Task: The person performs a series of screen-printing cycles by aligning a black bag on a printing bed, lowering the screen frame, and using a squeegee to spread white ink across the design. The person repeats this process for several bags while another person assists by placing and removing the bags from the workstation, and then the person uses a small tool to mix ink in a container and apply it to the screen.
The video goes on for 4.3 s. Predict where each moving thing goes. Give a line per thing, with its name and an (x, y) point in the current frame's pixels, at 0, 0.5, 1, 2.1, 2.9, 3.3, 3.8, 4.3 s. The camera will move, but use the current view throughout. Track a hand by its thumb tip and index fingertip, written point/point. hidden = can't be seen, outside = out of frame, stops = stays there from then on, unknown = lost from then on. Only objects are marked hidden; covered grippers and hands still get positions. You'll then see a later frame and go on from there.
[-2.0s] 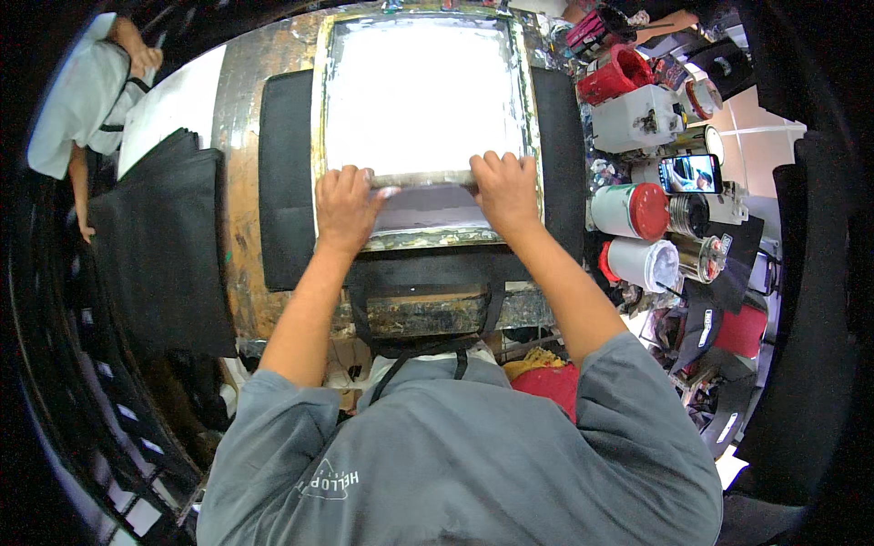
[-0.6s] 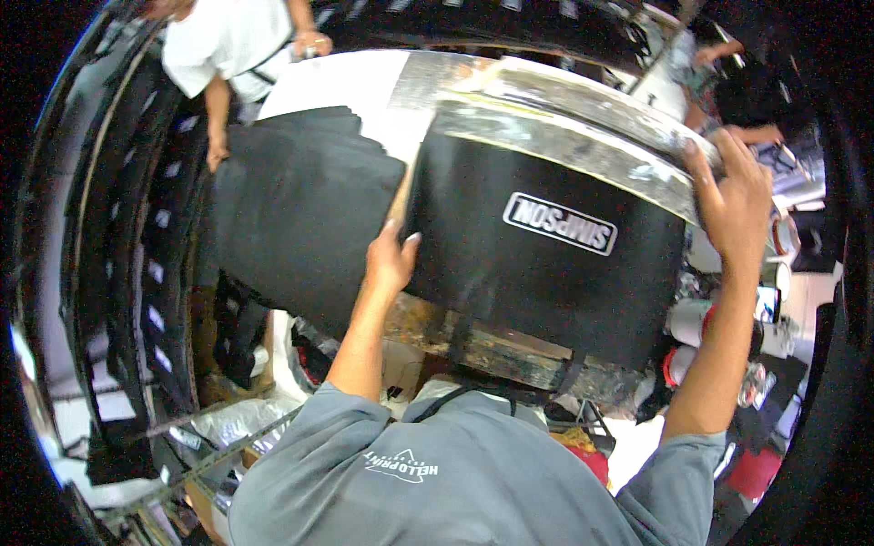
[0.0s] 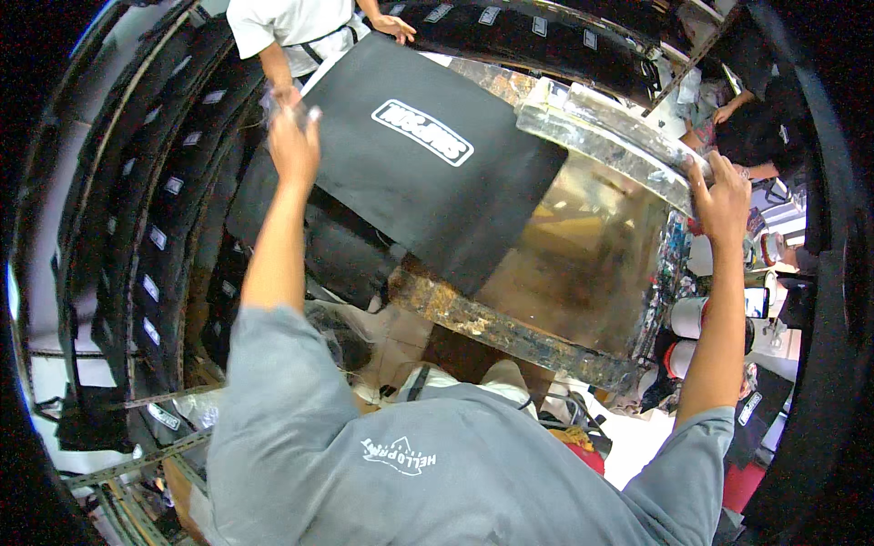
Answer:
wooden screen-printing frame: (610, 147) (615, 144) (605, 127) (633, 134) (593, 202) stops
wooden squeegee: (639, 134) (648, 128) (638, 107) (660, 103) (587, 213) (576, 233) (591, 175) (577, 226)
black tote bag: (426, 167) (345, 104) (345, 104) hidden hidden hidden hidden hidden
black tote bag: (314, 246) (332, 224) (429, 207) (569, 238) (562, 242) stops
left hand: (317, 113)/(300, 108) (397, 245)/(389, 239) (545, 257)/(540, 241) (583, 285)/(592, 237) (468, 229)/(502, 250) (473, 238)/(497, 265) (567, 185)/(551, 166) (546, 224)/(540, 206)
right hand: (690, 163)/(707, 163) (694, 164)/(713, 166) (690, 139)/(712, 134) (698, 121)/(715, 148) (620, 246)/(636, 227) (616, 259)/(618, 242) (621, 202)/(627, 183) (609, 254)/(614, 237)

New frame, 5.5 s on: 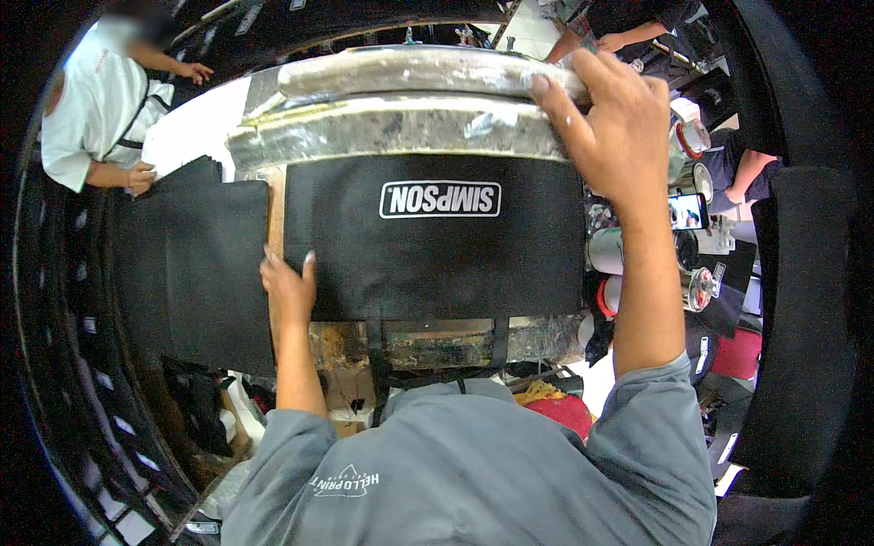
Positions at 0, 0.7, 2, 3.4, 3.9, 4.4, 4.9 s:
wooden screen-printing frame: (417, 130) (425, 101) (406, 90) (455, 94) (448, 173) stops
wooden squeegee: (437, 72) (458, 63) (436, 47) (459, 47) (439, 194) (434, 164) (431, 124)
black tote bag: (434, 235) (281, 224) (129, 209) (129, 209) hidden hidden hidden
black tote bag: (194, 270) (194, 270) (321, 252) (434, 213) (432, 222) stops
left hand: (313, 257)/(266, 243) (128, 222)/(108, 217) (420, 257)/(407, 244) (485, 232)/(466, 175) (318, 281)/(367, 273) (329, 278)/(370, 280) (403, 133)/(384, 113)
right hand: (523, 97)/(579, 94) (534, 81)/(573, 73) (529, 65)/(575, 48) (515, 67)/(565, 58) (492, 217)/(504, 188) (484, 181)/(486, 164) (477, 139)/(475, 119)

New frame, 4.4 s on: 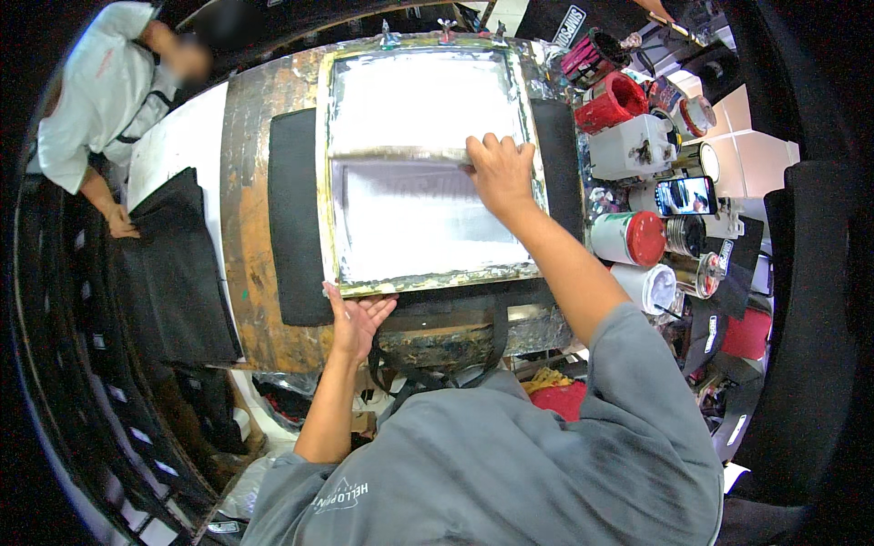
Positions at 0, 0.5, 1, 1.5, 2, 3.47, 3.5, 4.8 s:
wooden screen-printing frame: (432, 164) (429, 166) (429, 166) (426, 167) (382, 135) (390, 78) (384, 81) (423, 74)
wooden squeegee: (421, 156) (414, 114) (430, 215) (430, 264) (399, 80) (405, 38) (400, 37) (412, 22)
black tote bag: (423, 216) (423, 216) (423, 216) (423, 216) (417, 231) (103, 232) stops
black tote bag: (171, 273) (171, 273) (171, 273) (171, 273) (171, 273) (214, 274) (213, 277) (427, 214)
left hand: (321, 285)/(366, 280) (385, 127)/(362, 108) (397, 229)/(376, 216) (363, 287)/(329, 261) (306, 254)/(258, 245) (295, 285)/(291, 279) (298, 282)/(293, 273) (448, 242)/(407, 178)
right hand: (476, 169)/(476, 151) (466, 125)/(461, 105) (489, 221)/(480, 200) (471, 260)/(485, 241) (497, 106)/(558, 88) (512, 54)/(564, 47) (510, 55)/(564, 51) (490, 27)/(559, 35)

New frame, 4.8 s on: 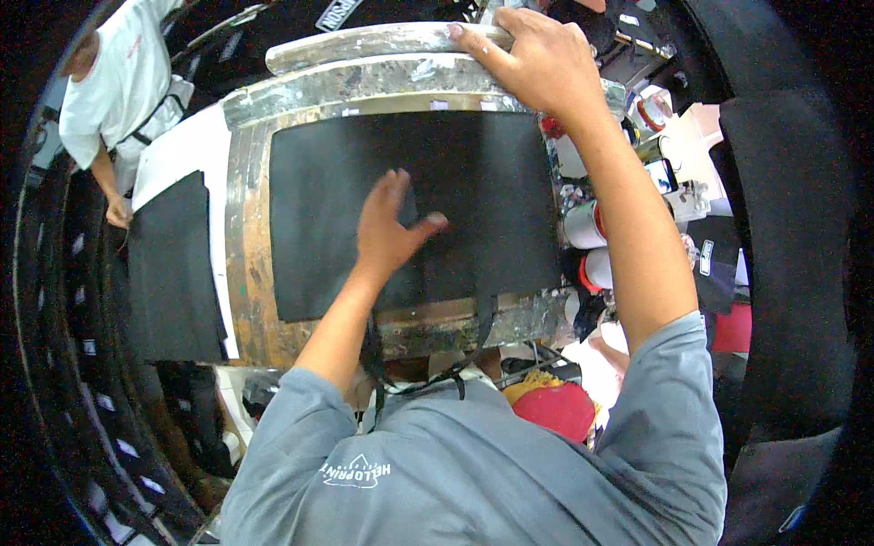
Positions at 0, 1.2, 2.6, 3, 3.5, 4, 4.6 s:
wooden screen-printing frame: (410, 79) (415, 167) (403, 158) (393, 114) (396, 101) (402, 106) (385, 119)
wooden squeegee: (403, 40) (411, 134) (418, 238) (405, 74) (418, 60) (417, 70) (399, 82)
black tote bag: (414, 212) (401, 212) (401, 212) (400, 214) (273, 225) outside outside
black tote bag: (175, 273) (175, 273) (175, 273) (175, 273) (175, 273) (227, 317) (223, 269)
left hand: (432, 229)/(396, 176) (348, 220)/(350, 238) (344, 271)/(312, 246) (301, 275)/(274, 276) (171, 227)/(157, 232) (310, 318)/(288, 310) (294, 286)/(288, 283)
right hand: (455, 40)/(508, 44) (458, 147)/(455, 126) (463, 246)/(484, 223) (497, 74)/(516, 54) (493, 55)/(519, 40) (490, 75)/(516, 59) (468, 78)/(508, 62)

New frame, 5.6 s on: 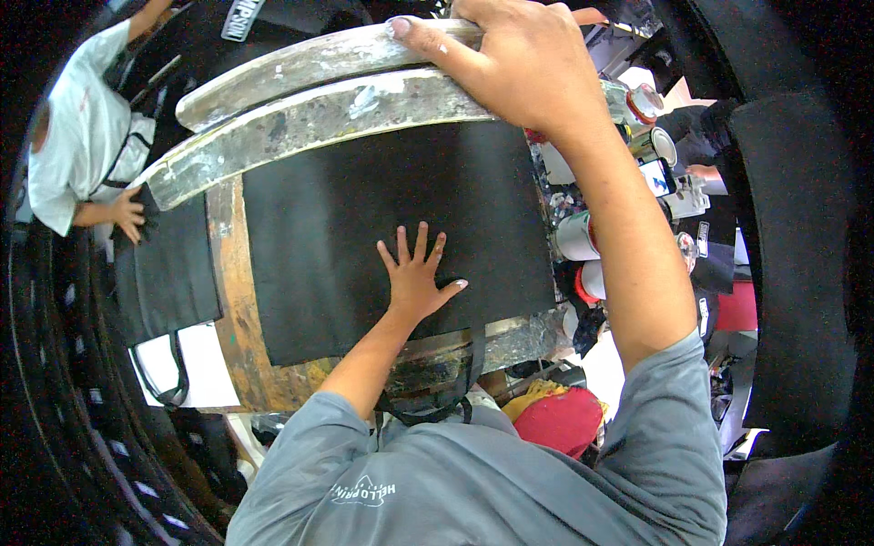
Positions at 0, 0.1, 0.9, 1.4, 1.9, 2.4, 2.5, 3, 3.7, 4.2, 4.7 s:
wooden screen-printing frame: (362, 116) (358, 115) (358, 145) (389, 185) (390, 193) (388, 195) (388, 195) (388, 195) (387, 191) (328, 109) (325, 110)
wooden squeegee: (348, 52) (347, 56) (344, 100) (375, 190) (385, 220) (368, 149) (370, 151) (395, 246) (394, 274) (325, 59) (333, 69)
black tote bag: (399, 239) (400, 238) (393, 244) (395, 248) (395, 248) (395, 248) (395, 248) (395, 248) (395, 248) (391, 240) (211, 287)
left hand: (465, 284)/(441, 235) (468, 282)/(443, 233) (422, 301)/(392, 248) (246, 324)/(306, 287) (289, 324)/(342, 313) (344, 170)/(314, 146) (344, 166)/(320, 154) (367, 264)/(346, 252) (322, 310)/(277, 284) (270, 318)/(244, 316) (122, 310)/(111, 317)
right hand: (403, 29)/(482, 47) (403, 32)/(482, 48) (409, 92)/(469, 69) (440, 203)/(448, 160) (438, 214)/(432, 195) (417, 154)/(410, 131) (418, 158)/(412, 137) (447, 241)/(438, 227) (436, 271)/(459, 238) (412, 49)/(463, 12) (430, 68)/(478, 44)

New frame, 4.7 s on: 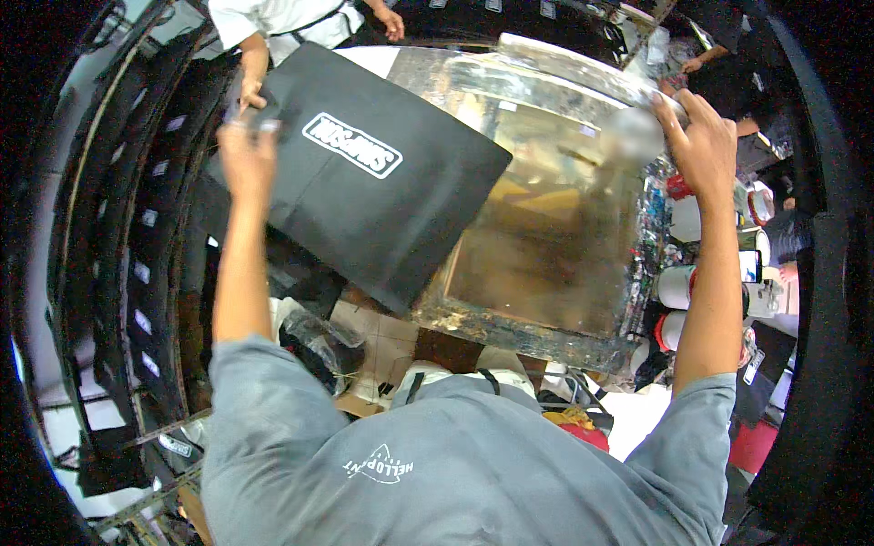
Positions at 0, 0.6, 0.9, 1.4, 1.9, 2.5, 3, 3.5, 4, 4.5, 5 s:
wooden screen-printing frame: (549, 89) (560, 109) (560, 109) (587, 101) (580, 92) (564, 176) (557, 177) (559, 176) (559, 176) (559, 176) (568, 164)
wooden squeegee: (587, 66) (578, 89) (591, 85) (606, 65) (604, 54) (553, 175) (542, 217) (561, 144) (547, 182) (540, 221) (554, 211)
black tote bag: (362, 171) (263, 95) (263, 95) (263, 95) (263, 95) (263, 95) (263, 95) hidden hidden hidden hidden
black tote bag: (280, 259) (304, 205) (445, 226) (540, 222) (540, 211) (536, 220) stops
left hand: (275, 136)/(259, 135) (370, 235)/(367, 236) (553, 253)/(539, 238) (555, 252)/(552, 202) (558, 247)/(555, 195) (409, 213)/(461, 228) (426, 230)/(455, 254) (500, 194)/(478, 201) (514, 181)/(501, 167) (485, 247)/(471, 201) (462, 229)/(439, 193)
right hand: (655, 104)/(679, 104) (642, 122)/(670, 123) (639, 114)/(670, 111) (649, 86)/(676, 91) (653, 75)/(681, 84) (595, 206)/(612, 184) (587, 240)/(584, 218) (593, 168)/(599, 150) (584, 203)/(585, 187) (577, 246)/(582, 227) (593, 236)/(608, 214)

